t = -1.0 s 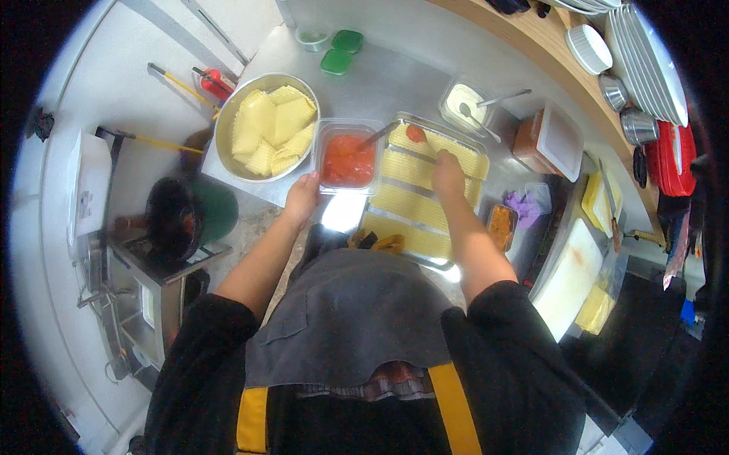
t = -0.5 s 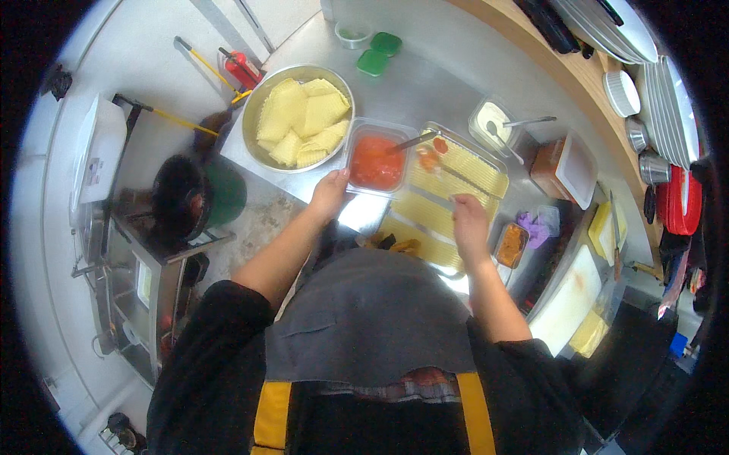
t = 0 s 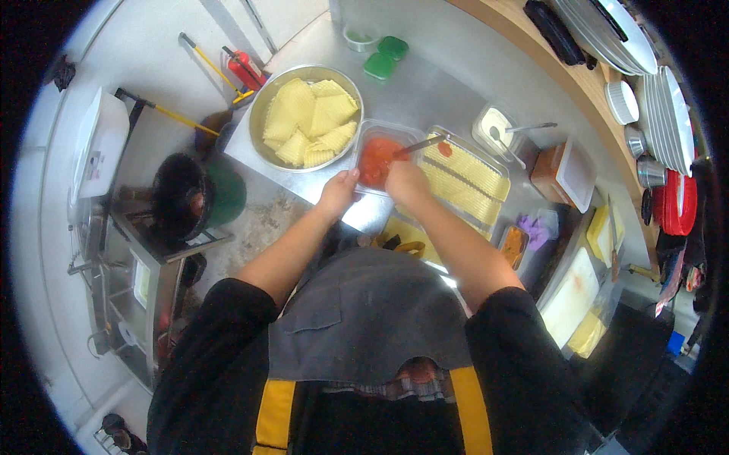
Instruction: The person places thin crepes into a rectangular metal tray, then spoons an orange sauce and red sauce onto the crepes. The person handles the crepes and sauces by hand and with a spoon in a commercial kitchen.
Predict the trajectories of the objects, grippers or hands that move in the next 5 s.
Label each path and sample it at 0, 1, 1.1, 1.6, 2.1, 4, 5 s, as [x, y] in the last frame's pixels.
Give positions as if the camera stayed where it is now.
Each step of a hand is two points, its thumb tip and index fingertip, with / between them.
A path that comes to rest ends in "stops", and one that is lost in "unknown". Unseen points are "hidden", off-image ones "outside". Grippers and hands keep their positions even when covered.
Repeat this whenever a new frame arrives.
metal sauce spoon: [387, 166] [448, 194] [444, 191] [450, 191] hidden [435, 232] [434, 241]
left hand: [355, 170]/[361, 181] [351, 170]/[358, 178] [350, 170]/[357, 178] [353, 170]/[358, 179] [358, 173]/[361, 183] [376, 247]/[375, 260] [350, 255]/[343, 252]
right hand: [395, 176]/[394, 179] [463, 208]/[461, 206] [458, 206]/[457, 206] [466, 216]/[460, 217] [393, 163]/[392, 165] [447, 253]/[443, 249] [439, 269]/[441, 255]

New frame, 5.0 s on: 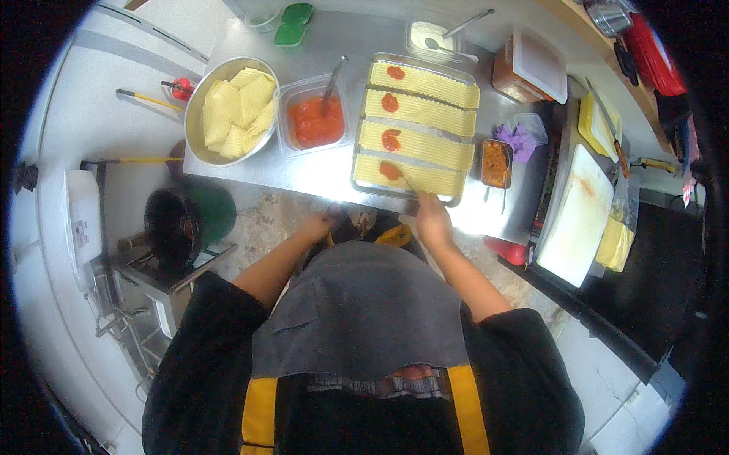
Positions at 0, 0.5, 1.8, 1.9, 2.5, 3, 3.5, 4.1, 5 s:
metal sauce spoon: [407, 182] [418, 177] [343, 117] [359, 120] [414, 175] [411, 132] [411, 84] [406, 81] [418, 93]
left hand: [333, 224]/[326, 224] [279, 252]/[279, 251] [255, 255]/[256, 258] [250, 245]/[252, 248] [247, 242]/[247, 242] [266, 255]/[264, 256] [284, 276]/[283, 277] [286, 283]/[285, 287] [273, 271]/[272, 271]
right hand: [422, 210]/[420, 195] [430, 203]/[429, 196] [365, 133]/[359, 124] [386, 146]/[379, 135] [428, 194]/[427, 185] [427, 151]/[423, 140] [430, 103]/[425, 94] [413, 95]/[410, 85] [421, 112]/[422, 105]

